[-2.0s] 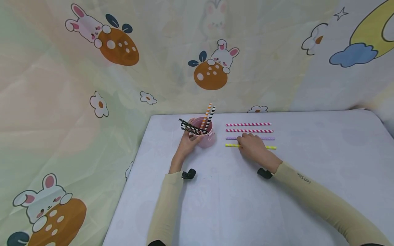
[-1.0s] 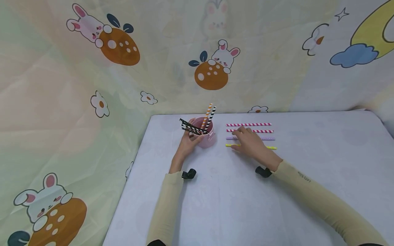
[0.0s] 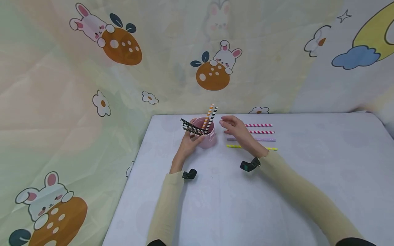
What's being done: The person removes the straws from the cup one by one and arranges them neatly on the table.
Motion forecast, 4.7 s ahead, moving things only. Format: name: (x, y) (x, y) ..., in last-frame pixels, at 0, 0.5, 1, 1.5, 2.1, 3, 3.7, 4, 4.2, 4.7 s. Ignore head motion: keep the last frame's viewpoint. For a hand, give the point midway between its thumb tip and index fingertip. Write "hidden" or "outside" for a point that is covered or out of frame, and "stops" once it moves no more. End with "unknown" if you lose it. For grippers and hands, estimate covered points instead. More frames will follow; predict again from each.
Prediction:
black-and-white striped straw: (211, 120) (211, 120) (211, 120) (210, 120) (213, 118) (220, 109) (232, 110) (236, 117) (238, 123) (247, 143)
right hand: (223, 120) (215, 119) (213, 119) (213, 119) (215, 115) (226, 103) (239, 105) (243, 112) (243, 118) (244, 140)

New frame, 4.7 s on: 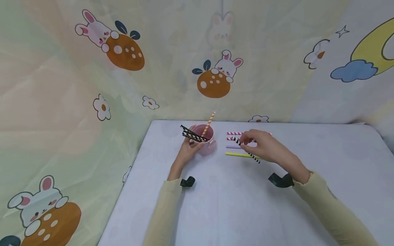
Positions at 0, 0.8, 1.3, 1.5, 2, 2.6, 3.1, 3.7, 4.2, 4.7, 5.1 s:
black-and-white striped straw: (247, 150) (253, 165) stops
right hand: (243, 148) (243, 163) (242, 165) (241, 165) (241, 165) (242, 167) (236, 153) (233, 134) (224, 127) (213, 126) (211, 125)

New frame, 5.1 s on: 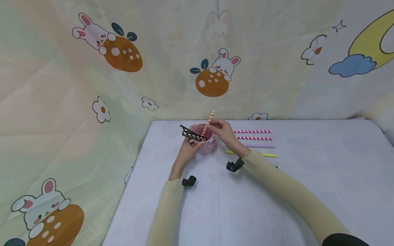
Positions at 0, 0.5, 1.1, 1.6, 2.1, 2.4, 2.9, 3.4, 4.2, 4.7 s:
orange-and-white striped straw: (207, 124) (207, 123) (207, 122) (211, 119) (217, 114) (224, 112) (235, 126) (241, 158) (256, 177) (255, 176)
right hand: (210, 124) (208, 124) (209, 121) (214, 116) (222, 111) (230, 110) (239, 125) (239, 157) (244, 175) (243, 174)

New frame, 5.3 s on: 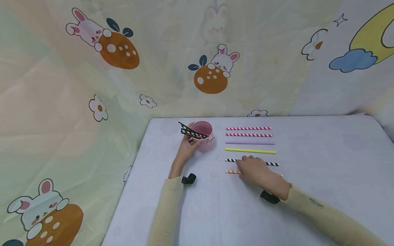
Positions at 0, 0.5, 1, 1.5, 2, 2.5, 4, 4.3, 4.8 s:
plain black straw: (193, 131) (193, 131) (193, 131) (193, 131) (193, 131) (193, 130) (194, 126) (197, 124) (214, 117)
right hand: (242, 172) (234, 153) (219, 139) (206, 132) (198, 131) (197, 133) (196, 129) (198, 126) (216, 121)

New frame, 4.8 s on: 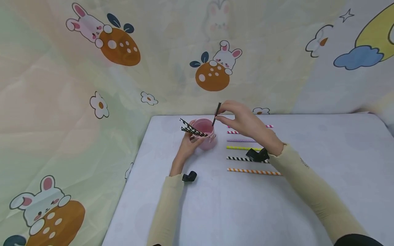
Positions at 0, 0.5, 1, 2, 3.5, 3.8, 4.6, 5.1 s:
plain black straw: (216, 115) (253, 113) (287, 120) (302, 127) stops
right hand: (218, 119) (255, 119) (286, 122) (305, 128) (297, 127) (284, 123) (244, 120) (215, 121)

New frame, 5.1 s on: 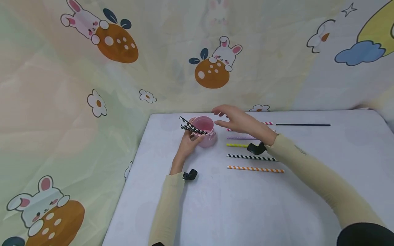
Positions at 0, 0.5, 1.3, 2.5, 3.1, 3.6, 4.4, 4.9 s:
black-and-white striped straw: (193, 128) (193, 128) (193, 128) (192, 122) (205, 103) (246, 112) (302, 131) (304, 132)
right hand: (215, 119) (199, 127) (200, 131) (197, 124) (209, 109) (247, 115) (305, 132) (310, 132)

